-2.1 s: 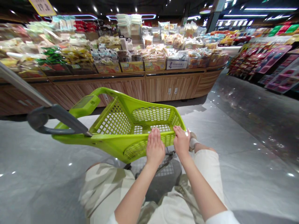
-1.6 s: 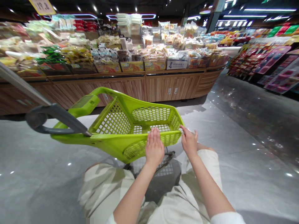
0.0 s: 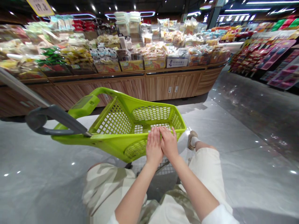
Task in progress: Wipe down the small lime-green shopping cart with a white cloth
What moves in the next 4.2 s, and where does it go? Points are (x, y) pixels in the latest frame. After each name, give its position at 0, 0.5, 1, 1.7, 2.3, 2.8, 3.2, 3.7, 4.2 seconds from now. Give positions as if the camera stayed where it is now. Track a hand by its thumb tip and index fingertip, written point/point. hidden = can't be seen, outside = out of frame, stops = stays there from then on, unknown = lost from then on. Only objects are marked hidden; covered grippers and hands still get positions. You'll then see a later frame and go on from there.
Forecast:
white cloth: hidden (189, 130) (187, 132) (188, 130) (185, 132) (172, 131) (192, 131) (194, 131) (180, 132)
right hand: (163, 137)/(157, 127) (183, 133)/(178, 126) (178, 135)/(172, 127) (180, 134)/(174, 127) (175, 135)/(168, 127) (164, 136)/(157, 128) (182, 134)/(177, 126) (185, 135)/(179, 126) (172, 137)/(165, 127)

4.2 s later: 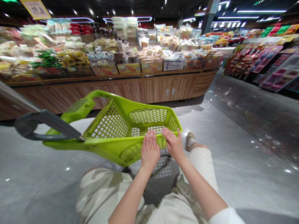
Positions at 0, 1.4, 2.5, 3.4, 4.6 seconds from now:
small lime-green shopping cart: (128, 130) (127, 130) (132, 128) (136, 114) (135, 116)
white cloth: (176, 134) (187, 132) (189, 132) hidden hidden
left hand: (156, 144)/(155, 131) (156, 143)/(155, 130) (155, 141)/(153, 129) (156, 145)/(150, 132) (146, 153)/(144, 138)
right hand: (169, 139)/(161, 130) (179, 136)/(172, 129) (182, 139)/(176, 134) (164, 135)/(156, 129) (168, 133)/(159, 127)

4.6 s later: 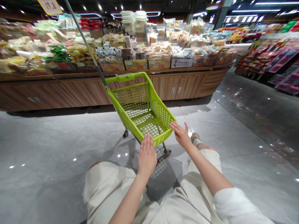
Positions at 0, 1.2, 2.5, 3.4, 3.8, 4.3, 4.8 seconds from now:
right hand: (175, 132)/(167, 125) (171, 134)/(163, 128) (176, 128)/(168, 123) (162, 142)/(154, 134) (173, 129)/(166, 122) (176, 128)/(168, 122) (170, 134)/(161, 129)

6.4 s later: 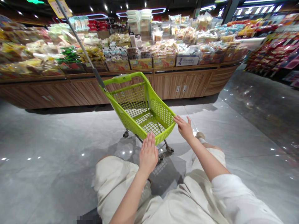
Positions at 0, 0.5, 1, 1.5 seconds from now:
right hand: (179, 125)/(171, 120) (170, 135)/(162, 129) (162, 142)/(154, 134) (166, 138)/(159, 130)

